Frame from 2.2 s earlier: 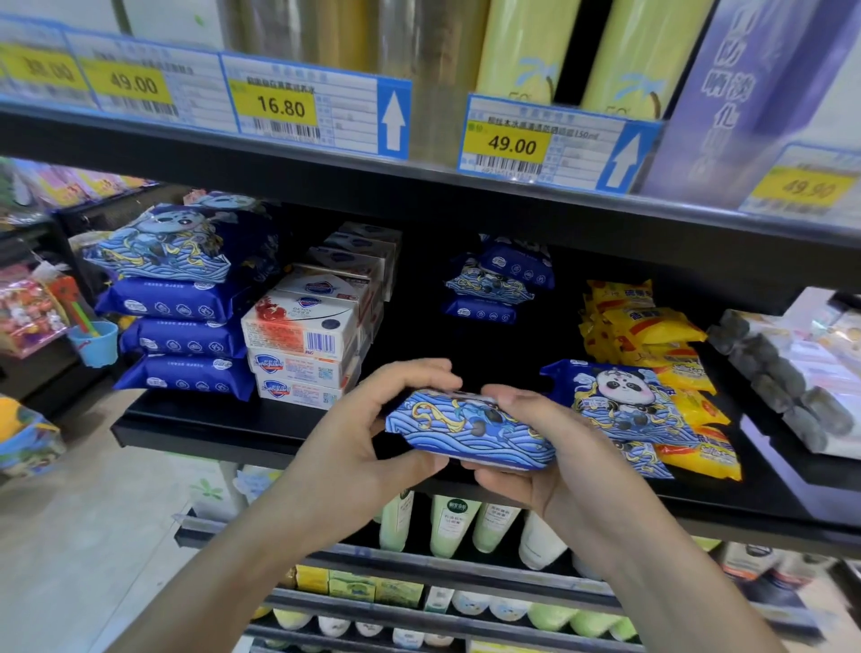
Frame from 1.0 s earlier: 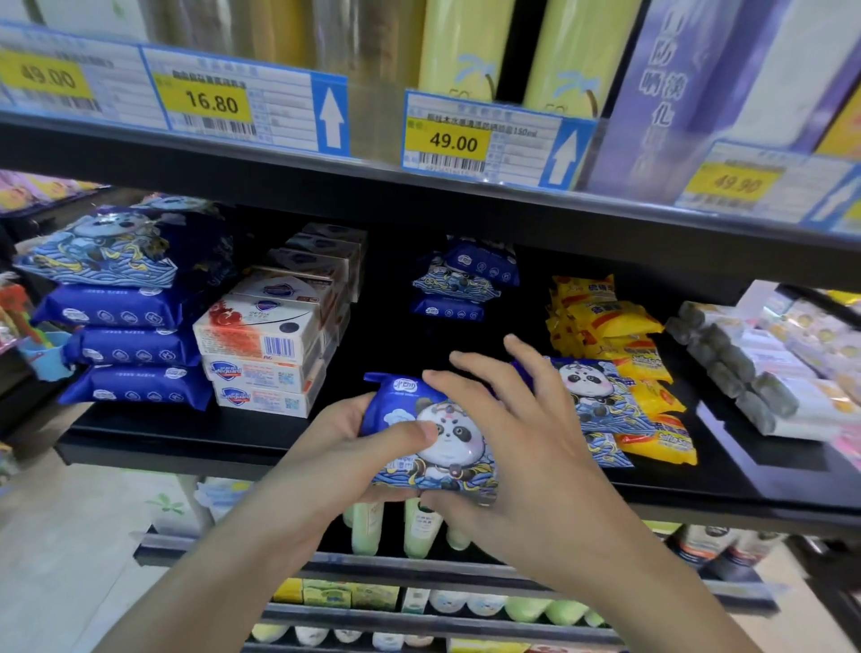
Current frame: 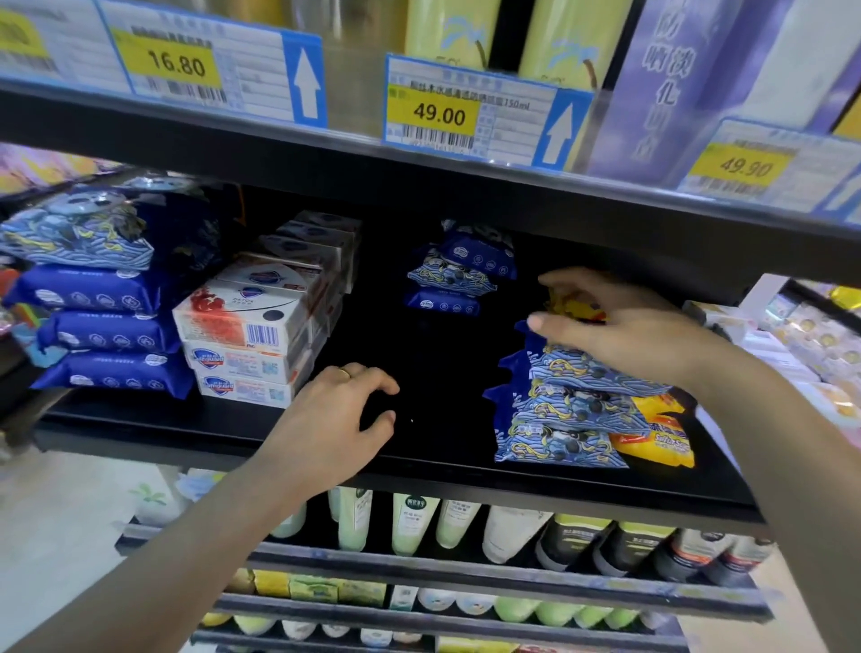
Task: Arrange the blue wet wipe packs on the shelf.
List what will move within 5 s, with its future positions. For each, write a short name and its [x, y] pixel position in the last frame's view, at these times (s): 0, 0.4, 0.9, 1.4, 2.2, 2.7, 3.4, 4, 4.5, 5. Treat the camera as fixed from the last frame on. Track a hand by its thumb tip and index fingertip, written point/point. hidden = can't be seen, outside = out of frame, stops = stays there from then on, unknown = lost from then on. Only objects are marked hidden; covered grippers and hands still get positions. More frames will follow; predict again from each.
blue panda wet wipe pack: [479, 250] [473, 246] [468, 244] [429, 252] [369, 379] [362, 405] [375, 419] [391, 427] [383, 430] [382, 419]
left hand: [393, 410]/[399, 384] [393, 410]/[396, 392] [394, 410]/[397, 388] [382, 404]/[394, 390] [358, 395]/[352, 362] [357, 451]/[348, 377] [354, 448]/[371, 369] [370, 404]/[393, 412] [373, 429]/[379, 388] [365, 462]/[367, 385]
right hand: [530, 313]/[532, 276] [479, 281]/[486, 230] [481, 280]/[483, 217] [443, 285]/[438, 231] [370, 430]/[415, 311] [462, 363]/[407, 380] [406, 403]/[404, 386] [402, 464]/[424, 371] [436, 424]/[451, 357] [480, 356]/[388, 411]

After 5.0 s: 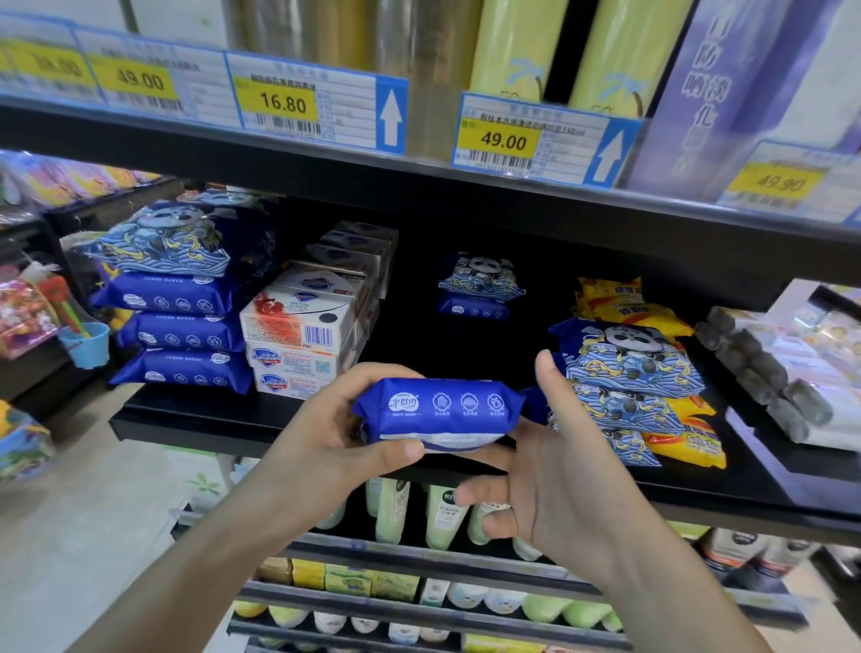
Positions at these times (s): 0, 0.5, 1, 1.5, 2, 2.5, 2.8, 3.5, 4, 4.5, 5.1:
blue panda wet wipe pack: [439, 412] [445, 434] [451, 436] [434, 428] [424, 343] [411, 338] stops
blue panda wet wipe pack: [480, 277] [480, 277] [480, 277] [480, 277] [480, 277] [469, 272] [464, 269] [455, 265] [430, 311] [436, 385] [455, 391]
left hand: [422, 451]/[422, 382] [410, 465]/[424, 378] [397, 377]/[412, 406] [422, 415]/[408, 395] [395, 416]/[402, 388] [424, 410]/[436, 389] [422, 408]/[429, 397] [422, 409]/[425, 395] [370, 377]/[384, 361] [444, 389]/[437, 365] [439, 427]/[422, 360]
right hand: [528, 355]/[438, 406] [474, 429]/[456, 397] [466, 449]/[478, 385] [423, 487]/[434, 374] [432, 371]/[429, 323] [421, 304]/[420, 290] [480, 289]/[480, 255] [477, 293]/[476, 260] [454, 362]/[441, 279] [440, 439]/[433, 332] [535, 328]/[473, 367]

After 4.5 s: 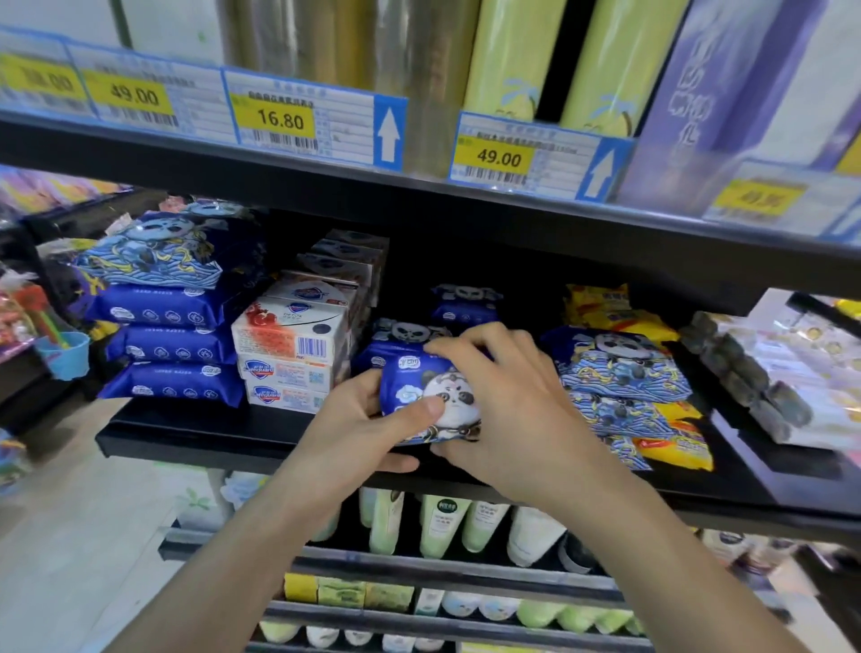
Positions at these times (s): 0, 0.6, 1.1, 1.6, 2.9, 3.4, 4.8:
blue panda wet wipe pack: [433, 397] [452, 404] [442, 409] [439, 420] [437, 422] [441, 417] [425, 379]
left hand: [439, 399]/[432, 375] [436, 438]/[417, 371] [412, 449]/[410, 371] [410, 373]/[405, 387] [428, 450]/[419, 386] [351, 425]/[369, 379] [388, 361]/[393, 366]
right hand: [436, 449]/[427, 342] [530, 339]/[467, 376] [466, 389]/[458, 385] [465, 441]/[474, 375] [467, 383]/[436, 411] [467, 415]/[465, 383] [444, 420]/[430, 344]

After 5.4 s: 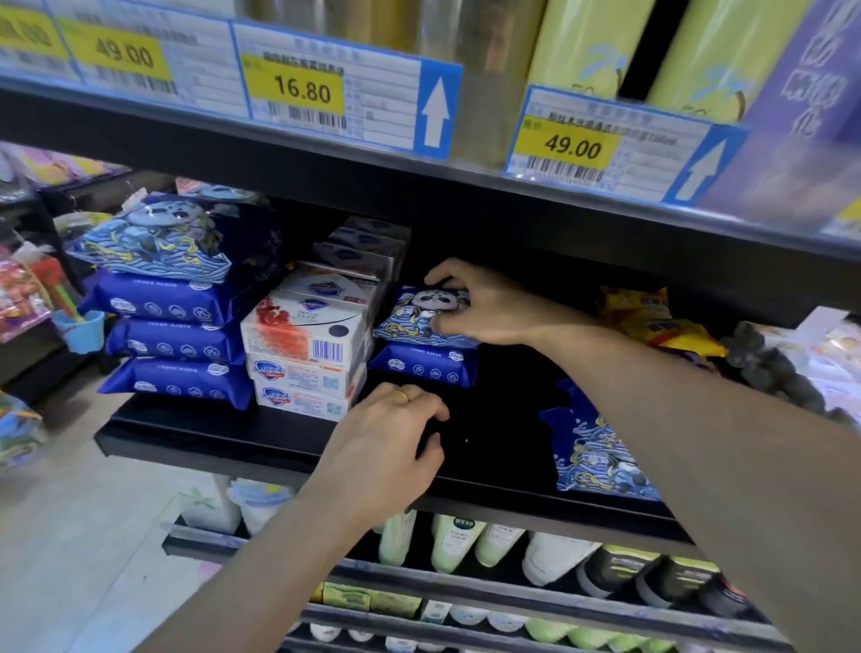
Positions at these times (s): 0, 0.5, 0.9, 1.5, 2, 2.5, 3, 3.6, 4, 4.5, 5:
blue panda wet wipe pack: [497, 303] [491, 298] [485, 297] [527, 308] [491, 297] [450, 405] [446, 432] [475, 437] [480, 438] [486, 454] [484, 448]
left hand: [441, 430]/[451, 407] [441, 428]/[447, 411] [442, 426]/[446, 408] [442, 427]/[447, 411] [427, 418]/[444, 407] [436, 360]/[445, 374] [434, 426]/[419, 398] [463, 468]/[457, 386] [392, 396]/[413, 391] [468, 427]/[470, 422] [465, 458]/[449, 389]
right hand: [433, 326]/[425, 281] [496, 292]/[502, 278] [495, 330]/[493, 280] [497, 318]/[516, 301] [474, 285]/[517, 285] [468, 443]/[465, 344] [501, 453]/[546, 363] [501, 413]/[483, 411] [522, 443]/[516, 396] [488, 507]/[513, 391] [551, 460]/[540, 389]

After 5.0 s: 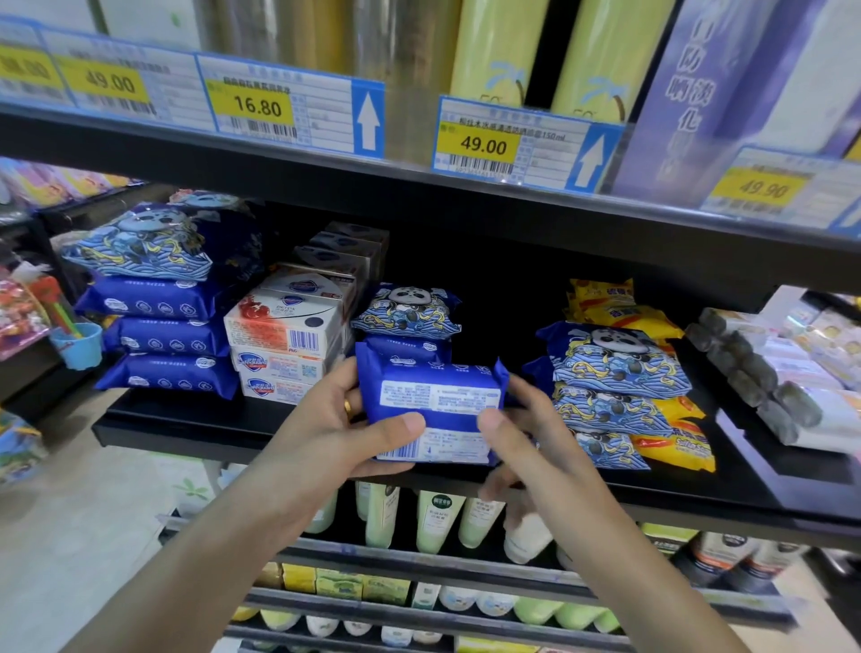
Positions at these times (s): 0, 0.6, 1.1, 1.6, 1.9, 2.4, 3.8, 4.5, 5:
blue panda wet wipe pack: [405, 347] [405, 347] [405, 347] [405, 347] [405, 347] [405, 347] [426, 352] [465, 312] [471, 314]
blue panda wet wipe pack: [406, 310] [406, 310] [406, 310] [406, 310] [406, 310] [406, 310] [408, 306] [471, 272] [470, 273]
blue panda wet wipe pack: [430, 408] [449, 420] [444, 422] [441, 422] [444, 353] [505, 264] hidden hidden hidden
left hand: [423, 425]/[411, 368] [433, 458]/[422, 380] [374, 374]/[404, 403] [422, 411]/[409, 381] [418, 344]/[409, 322] [439, 336]/[437, 263] [408, 377]/[420, 336] [475, 338]/[486, 310] [484, 339]/[499, 311]
right hand: [489, 416]/[490, 363] [468, 404]/[461, 408] [480, 440]/[480, 389] [446, 478]/[448, 394] [458, 399]/[439, 316] [517, 285]/[523, 296] [417, 323]/[399, 282] [486, 284]/[470, 272] [484, 286]/[485, 283]

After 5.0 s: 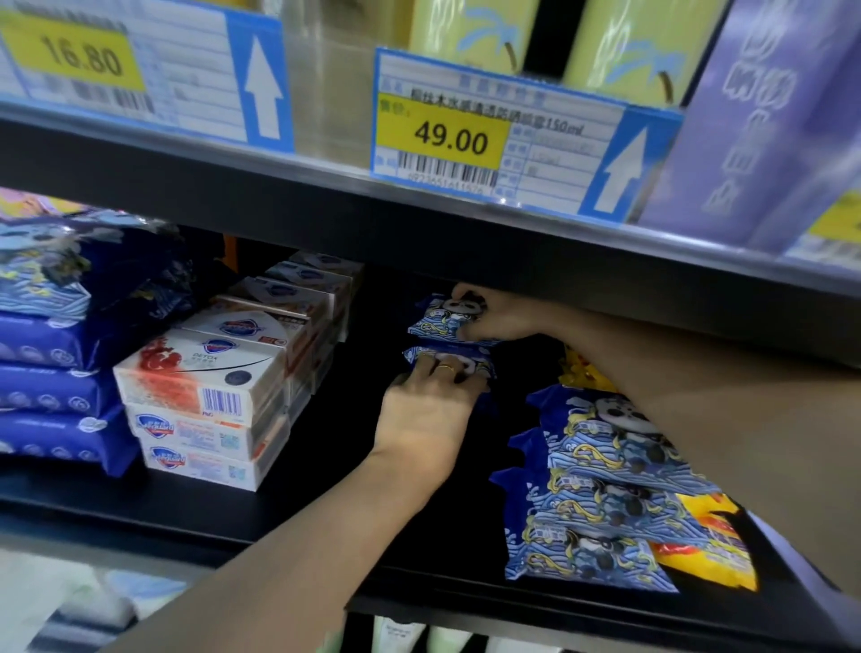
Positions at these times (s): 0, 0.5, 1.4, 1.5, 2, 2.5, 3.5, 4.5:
blue panda wet wipe pack: [622, 438] [633, 439] [491, 331] [464, 339] [455, 348] [453, 351] [453, 351] hidden
blue panda wet wipe pack: [448, 369] [472, 391] [472, 391] [472, 391] [472, 391] [472, 391] hidden hidden
blue panda wet wipe pack: [608, 501] [607, 498] [462, 422] [458, 419] [452, 422] [452, 427] [450, 445] hidden
blue panda wet wipe pack: [583, 553] [583, 553] [583, 553] [583, 553] [583, 553] [588, 545] [461, 396] hidden
left hand: [465, 397]/[484, 364] [588, 496]/[533, 405] [462, 463]/[432, 382] [453, 458]/[429, 384] [439, 448]/[427, 380] [424, 461]/[421, 396] [352, 520]/[363, 462] outside
right hand: [467, 333]/[469, 328] [564, 390]/[552, 357] [490, 365]/[478, 314] [472, 366]/[462, 319] [456, 363]/[447, 324] [537, 492]/[534, 445] [463, 415]/[448, 364] outside

